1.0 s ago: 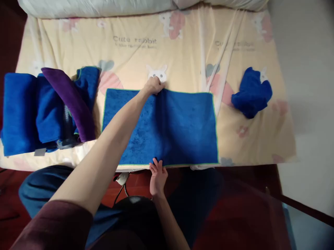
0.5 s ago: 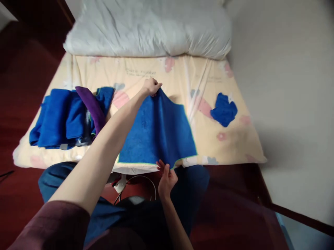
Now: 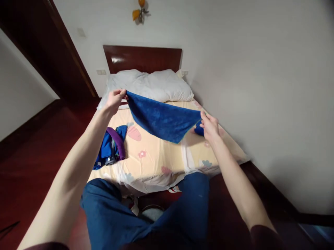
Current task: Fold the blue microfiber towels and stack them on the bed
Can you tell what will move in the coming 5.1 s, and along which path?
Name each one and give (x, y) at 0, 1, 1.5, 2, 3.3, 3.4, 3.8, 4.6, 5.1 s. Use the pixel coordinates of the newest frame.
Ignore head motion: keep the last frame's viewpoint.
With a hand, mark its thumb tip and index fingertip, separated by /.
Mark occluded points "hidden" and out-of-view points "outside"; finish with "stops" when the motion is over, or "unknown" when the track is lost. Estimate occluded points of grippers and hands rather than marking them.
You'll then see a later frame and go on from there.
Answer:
blue towel with green trim: (163, 119) (156, 117) (156, 141) (157, 138) (156, 149) (156, 149) (156, 148) (157, 150) (156, 147)
left hand: (128, 87)/(127, 95) (112, 95)/(109, 93) (115, 124)/(111, 119) (131, 119)/(127, 116) (132, 164)/(131, 165) (132, 164)/(131, 166) (137, 155)/(133, 160) (137, 136)/(137, 136) (142, 134)/(141, 132)
right hand: (202, 110)/(202, 120) (202, 96)/(206, 96) (203, 125)/(207, 124) (186, 118)/(189, 119) (179, 161)/(181, 161) unknown

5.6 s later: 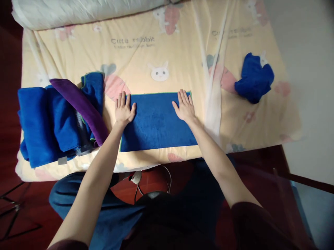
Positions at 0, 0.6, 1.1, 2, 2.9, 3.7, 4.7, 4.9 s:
left hand: (138, 104)/(132, 94) (155, 127)/(154, 114) (157, 142)/(157, 126) (126, 156)/(130, 147) (119, 150)/(121, 147) (120, 149)/(121, 148) (122, 147)/(122, 147) (122, 147)/(121, 146)
right hand: (171, 103)/(175, 91) (161, 124)/(162, 110) (167, 134)/(168, 120) (195, 149)/(189, 140) (201, 143)/(197, 138) (201, 137)/(198, 137) (199, 135)/(197, 135) (199, 134)/(197, 135)

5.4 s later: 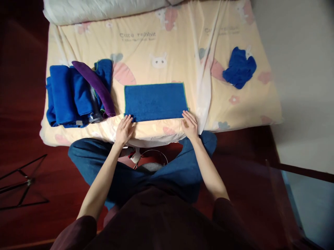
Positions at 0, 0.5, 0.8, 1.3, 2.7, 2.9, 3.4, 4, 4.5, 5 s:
blue towel with green trim: (156, 102) (155, 102) (155, 101) (155, 105) (153, 109) stops
left hand: (134, 128)/(134, 119) (131, 123)/(132, 114) (128, 119)/(128, 113) (123, 123)/(127, 117) (121, 120)/(120, 119) (121, 120)/(120, 120) (122, 122)/(120, 118) (129, 125)/(128, 117) (125, 122)/(125, 119) (123, 121)/(122, 120)
right hand: (183, 120)/(180, 113) (184, 118)/(182, 110) (188, 117)/(184, 108) (190, 120)/(185, 112) (188, 114)/(187, 115) (187, 114)/(187, 115) (192, 116)/(191, 112) (184, 121)/(181, 112) (187, 119)/(185, 113) (188, 115)/(187, 114)

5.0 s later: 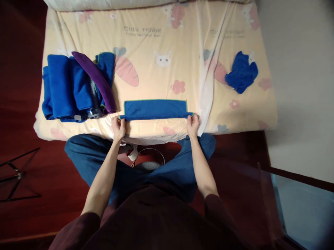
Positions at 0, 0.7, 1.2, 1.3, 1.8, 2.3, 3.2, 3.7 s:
blue towel with green trim: (156, 110) (155, 114) (155, 114) (155, 114) (155, 114) (155, 113) (156, 115) (154, 117)
left hand: (124, 118)/(123, 118) (121, 117)/(120, 116) (123, 117)/(120, 115) (123, 117)/(120, 115) (124, 118)/(117, 113) (132, 124)/(130, 115) (124, 119)/(122, 118) (122, 117)/(121, 116)
right hand: (190, 116)/(188, 115) (189, 115)/(188, 115) (188, 114)/(188, 115) (188, 114)/(188, 115) (189, 115)/(192, 111) (182, 122)/(181, 114) (187, 118)/(187, 115) (187, 115)/(187, 116)

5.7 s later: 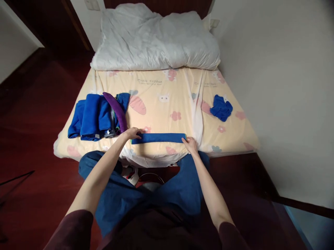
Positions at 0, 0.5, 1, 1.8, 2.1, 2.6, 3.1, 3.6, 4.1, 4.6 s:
blue towel with green trim: (159, 138) (160, 138) (161, 132) (116, 118) (111, 117) (117, 121) stops
left hand: (140, 138)/(143, 134) (139, 142)/(142, 137) (141, 140)/(143, 136) (119, 139)/(116, 135) (116, 139)/(114, 137) (110, 148)/(102, 142) (133, 159)/(137, 156) (161, 146)/(163, 146) (170, 144)/(168, 146) (170, 144)/(168, 147)
right hand: (182, 138)/(184, 139) (178, 135)/(182, 136) (173, 122)/(177, 118) (87, 105)/(90, 90) (82, 104)/(82, 92) (102, 102)/(106, 76) (180, 153)/(181, 151) (199, 160)/(197, 157) (210, 126)/(210, 124) (218, 111)/(217, 110)

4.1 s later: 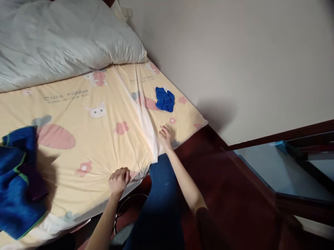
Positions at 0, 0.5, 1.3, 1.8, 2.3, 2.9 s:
plain bright blue towel: (165, 99) (164, 100) outside outside outside outside
left hand: (126, 171)/(126, 175) (127, 171)/(127, 176) outside outside outside outside
right hand: (158, 131)/(159, 128) (161, 110)/(161, 109) outside outside/(111, 246) outside outside

